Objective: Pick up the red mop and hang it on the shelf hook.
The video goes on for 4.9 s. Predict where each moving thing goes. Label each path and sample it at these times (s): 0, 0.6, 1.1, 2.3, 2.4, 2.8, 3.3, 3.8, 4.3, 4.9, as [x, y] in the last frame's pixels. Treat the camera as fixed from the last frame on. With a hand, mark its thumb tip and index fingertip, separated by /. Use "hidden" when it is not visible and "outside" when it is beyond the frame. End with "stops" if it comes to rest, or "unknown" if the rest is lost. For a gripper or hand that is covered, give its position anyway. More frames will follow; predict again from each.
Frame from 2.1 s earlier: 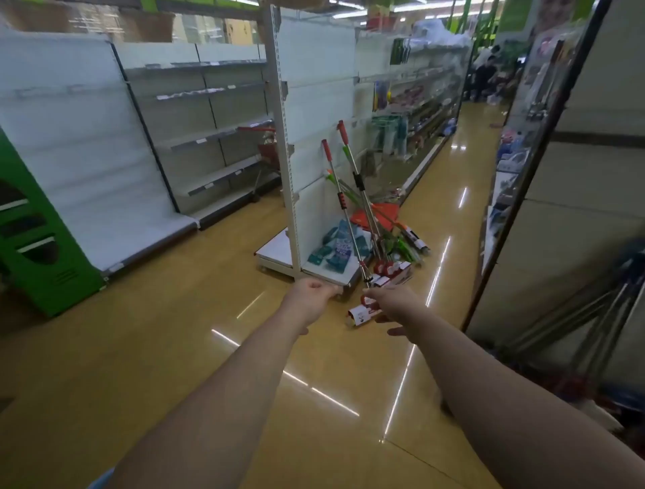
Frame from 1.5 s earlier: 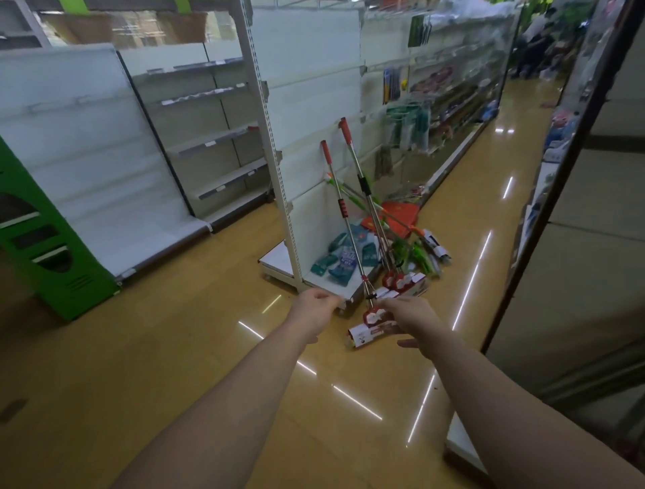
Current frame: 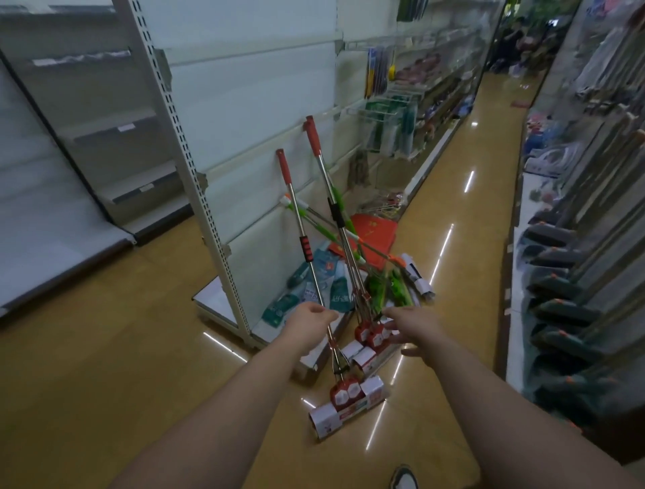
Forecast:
red mop with red-and-black striped grip: [308, 257] [308, 257] [308, 257] [308, 257] [308, 257] [307, 258] [308, 258] [312, 259] [320, 264] [324, 268]
left hand: [339, 308]/[329, 310] [375, 236]/[373, 240] [363, 218]/[360, 223] [314, 188]/[310, 195] [311, 192]/[307, 198] [301, 198]/[292, 205] [299, 200]/[294, 203] [302, 198]/[297, 202] [311, 204]/[306, 205] [312, 210]/[312, 209]
right hand: [384, 310]/[387, 319] [404, 238]/[403, 247] [384, 218]/[383, 225] [314, 171]/[315, 177] [310, 172]/[309, 177] [292, 177]/[294, 180] [288, 179]/[287, 184] [291, 174]/[289, 179] [299, 174]/[297, 178] [302, 171]/[296, 173]

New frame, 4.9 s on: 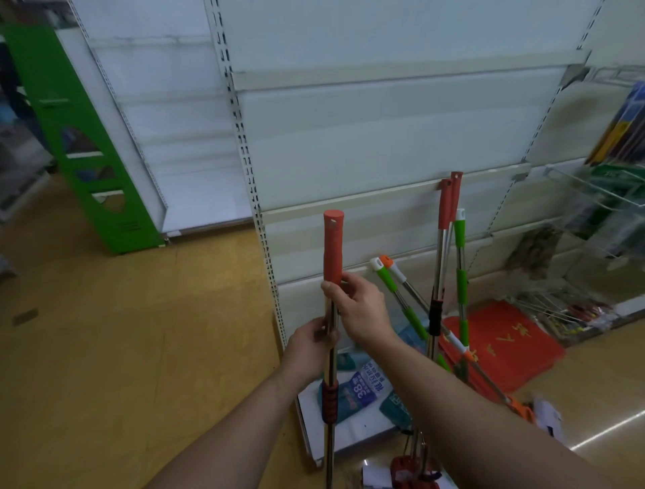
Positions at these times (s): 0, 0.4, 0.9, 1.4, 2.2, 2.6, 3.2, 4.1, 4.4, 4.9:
red mop with red-and-black striped grip: [331, 402] [327, 398] [322, 370] [323, 313] [390, 219] [383, 213] [351, 204] [335, 176] [331, 170] [324, 166]
left hand: [335, 329]/[339, 325] [335, 316]/[337, 311] [332, 269]/[334, 267] [334, 191]/[332, 197] [414, 57]/[393, 71] [405, 53]/[382, 62] [364, 64]/[347, 77] [339, 54]/[327, 70] [334, 53]/[323, 68] [326, 53]/[318, 67]
right hand: [326, 280]/[329, 273] [316, 260]/[319, 255] [316, 194]/[315, 205] [311, 81]/[305, 94] outside outside outside outside outside outside

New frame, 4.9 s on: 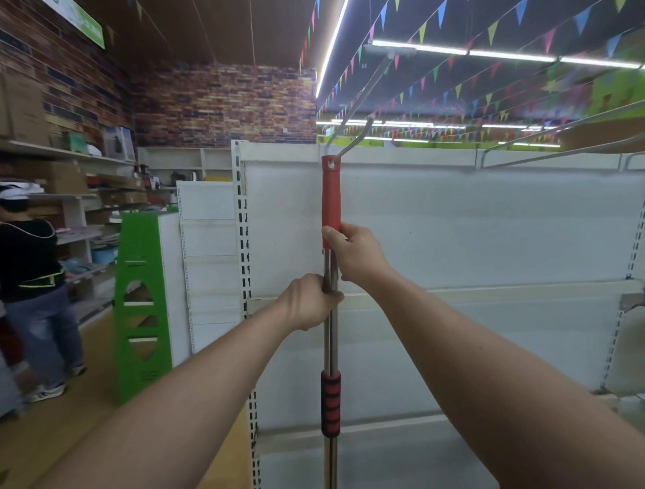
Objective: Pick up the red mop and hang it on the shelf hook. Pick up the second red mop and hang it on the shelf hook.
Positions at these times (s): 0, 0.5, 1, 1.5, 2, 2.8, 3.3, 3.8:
left hand: [338, 291]/[330, 300] [335, 288]/[327, 294] [337, 289]/[325, 302] [336, 291]/[326, 308] [331, 316]/[328, 303] [451, 424]/[436, 419] outside outside
right hand: [328, 223]/[325, 242] [325, 222]/[322, 235] [325, 225]/[321, 240] [328, 243]/[324, 259] [335, 283]/[337, 290] [458, 382]/[455, 387] [538, 447]/[536, 459] [540, 483]/outside

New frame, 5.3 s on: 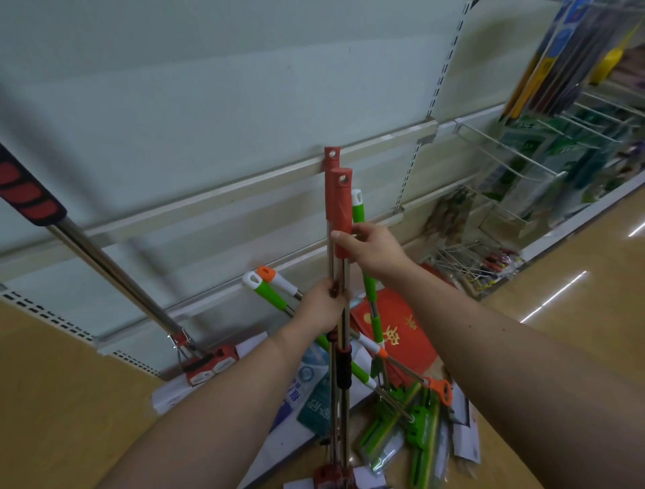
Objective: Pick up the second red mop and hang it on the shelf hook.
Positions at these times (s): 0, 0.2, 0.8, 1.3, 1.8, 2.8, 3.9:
red mop with black grip: [344, 368] [350, 378] [361, 415] [361, 421] [339, 420] outside outside
left hand: [349, 288]/[347, 288] [362, 302]/[359, 300] [380, 349]/[381, 347] [383, 339]/[378, 337] [357, 305]/[340, 296] outside unknown
right hand: [331, 230]/[335, 235] [339, 237]/[344, 242] [362, 272]/[361, 280] [363, 236]/[366, 260] [294, 121]/[313, 176] unknown

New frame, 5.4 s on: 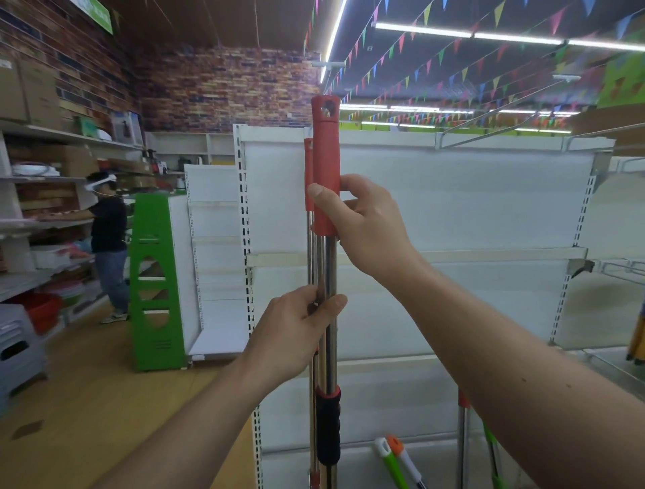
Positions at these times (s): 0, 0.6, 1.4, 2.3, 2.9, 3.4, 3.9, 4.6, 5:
red mop with black grip: [329, 427] [322, 404] [322, 390] [315, 361] [316, 351] [314, 344] stops
left hand: [340, 289]/[326, 315] [335, 270]/[322, 299] [331, 269]/[319, 295] [325, 260]/[316, 276] [324, 255]/[317, 271] [323, 253]/[318, 265] [322, 252]/[317, 266] [315, 280]/[308, 269] [337, 306]/[331, 304]
right hand: [317, 182]/[321, 189] [312, 168]/[316, 181] [312, 182]/[313, 193] [308, 185]/[312, 190] [309, 185]/[313, 190] [309, 184]/[315, 187] [305, 186]/[313, 196] [309, 228]/[317, 237] [329, 262]/[333, 269]

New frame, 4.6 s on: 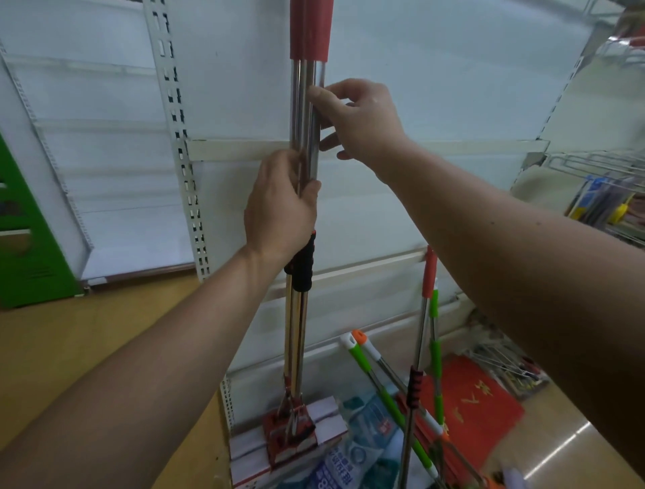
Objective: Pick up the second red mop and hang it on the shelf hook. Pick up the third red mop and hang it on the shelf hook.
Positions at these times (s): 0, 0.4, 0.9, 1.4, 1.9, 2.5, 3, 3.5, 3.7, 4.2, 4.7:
red mop with red-and-black striped grip: [414, 388] [414, 388] [414, 388] [414, 388] [416, 385] [421, 393] [442, 423] [461, 485] outside outside outside
left hand: [315, 178]/[302, 161] [350, 214]/[339, 211] [428, 274]/[422, 278] [441, 314]/[435, 317] [435, 320]/[421, 316] [437, 327]/[427, 325] [461, 359]/[458, 359] [492, 418]/[494, 427] [499, 450]/[508, 470] [512, 474]/[506, 477] [482, 460]/[473, 464]
right hand: [312, 86]/[316, 105] [342, 148]/[343, 160] [441, 226]/[436, 234] [453, 285]/[452, 293] [432, 287]/[435, 283] [431, 287]/[427, 289] [461, 313]/[457, 311] [490, 372]/[488, 373] [498, 408]/[504, 416] [525, 427]/[516, 424] [489, 407]/[476, 401]

